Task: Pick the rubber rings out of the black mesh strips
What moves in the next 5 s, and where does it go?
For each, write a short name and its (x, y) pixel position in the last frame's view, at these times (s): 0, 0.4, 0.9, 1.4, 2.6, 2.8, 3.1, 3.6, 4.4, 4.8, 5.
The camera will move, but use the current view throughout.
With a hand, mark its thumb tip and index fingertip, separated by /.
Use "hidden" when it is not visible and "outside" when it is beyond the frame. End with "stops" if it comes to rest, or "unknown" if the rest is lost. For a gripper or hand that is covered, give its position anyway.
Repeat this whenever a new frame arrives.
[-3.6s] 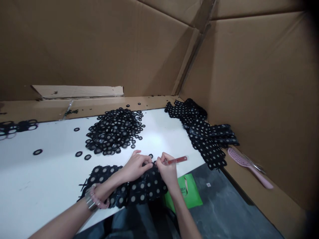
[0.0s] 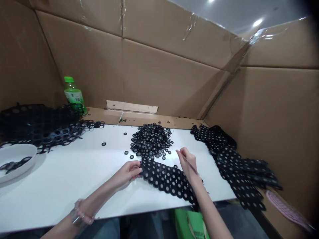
black rubber mesh strip with rings: (168, 179) (189, 182) (173, 156) (142, 137) (160, 143) (157, 142) (156, 137) (152, 151) (160, 149) (167, 149) (159, 151)
red pen-like tool: (188, 163) (181, 157) hidden hidden (177, 151) stops
left hand: (144, 169)/(140, 171) (167, 153)/(163, 154) (170, 124)/(166, 122) (145, 110)/(149, 116) (150, 125)/(147, 130) (155, 124)/(153, 129) (158, 116)/(153, 116) (163, 134)/(151, 129) unknown
right hand: (177, 152)/(178, 157) (183, 150)/(179, 150) (170, 136)/(162, 133) (152, 123)/(156, 117) (169, 121)/(168, 117) (165, 122)/(168, 116) (164, 119)/(169, 114) (164, 125)/(164, 130) (180, 125)/(186, 126) (170, 132)/(177, 127) (169, 133)/(175, 127)

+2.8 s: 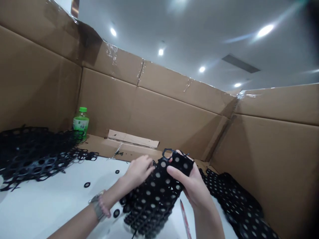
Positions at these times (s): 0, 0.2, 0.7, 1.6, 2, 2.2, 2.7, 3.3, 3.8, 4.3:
black rubber mesh strip with rings: (156, 196) (156, 187) (148, 214) (161, 215) (170, 215) (158, 217) (175, 217) (186, 213) (180, 217) (193, 212)
left hand: (155, 164)/(152, 171) (160, 158)/(155, 157) (164, 186)/(151, 176) unknown
right hand: (168, 167)/(171, 158) (166, 162)/(172, 155) (167, 173)/(166, 179) (187, 178)/(195, 178) (174, 184)/(183, 177) (173, 187)/(180, 177) (179, 180)/(184, 173) (198, 174)/(198, 168) (188, 178)/(188, 168) (216, 158)/(218, 165)

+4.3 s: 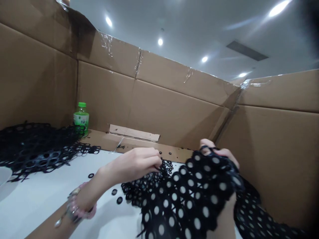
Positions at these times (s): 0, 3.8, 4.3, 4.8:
black rubber mesh strip with rings: (189, 198) (219, 211) (220, 213) (222, 216)
left hand: (158, 164)/(157, 170) (179, 197)/(184, 196) (157, 174)/(157, 178) (173, 198)/(187, 202)
right hand: (215, 147)/(216, 154) (206, 167)/(198, 161) unknown

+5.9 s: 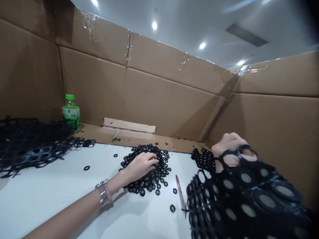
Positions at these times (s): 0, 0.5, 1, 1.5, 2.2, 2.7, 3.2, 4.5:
black rubber mesh strip with rings: (237, 199) (206, 185) (152, 192) (157, 180) (170, 198) (113, 201) (64, 228) (146, 199)
left hand: (154, 166)/(158, 165) (172, 173)/(170, 176) (156, 156)/(154, 150) (151, 146)/(150, 153) unknown

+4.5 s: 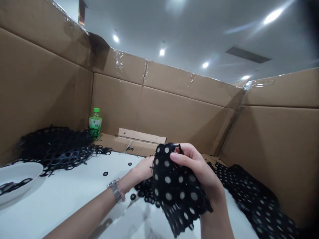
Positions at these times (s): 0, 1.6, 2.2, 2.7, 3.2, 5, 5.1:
black rubber mesh strip with rings: (177, 188) (174, 174) (169, 173) (183, 166) (161, 178) (169, 161) (167, 173)
small black rubber ring: hidden (172, 138) (155, 137) (150, 146) hidden hidden hidden
right hand: (171, 154)/(175, 160) (175, 142)/(179, 152) (168, 144)/(172, 155) (190, 138)/(187, 147) (165, 151)/(168, 152) (175, 141)/(171, 139) (173, 142)/(168, 139)

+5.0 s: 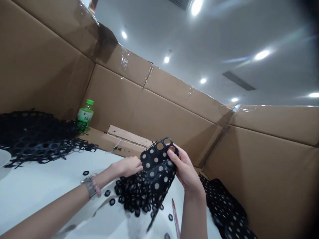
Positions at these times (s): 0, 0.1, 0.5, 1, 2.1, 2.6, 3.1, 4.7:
black rubber mesh strip with rings: (159, 169) (155, 181) (142, 177) (149, 170) (154, 169) (153, 177) (152, 185) (173, 189)
left hand: (146, 164)/(142, 168) (148, 150)/(147, 158) (155, 150)/(151, 152) (156, 147)/(156, 150) (162, 155)/(153, 169) (145, 185)/(138, 187) (160, 158)/(158, 165) unknown
right hand: (168, 150)/(164, 147) (166, 151)/(162, 147) (156, 156)/(154, 155) (163, 155)/(163, 159) (167, 146)/(166, 155) unknown

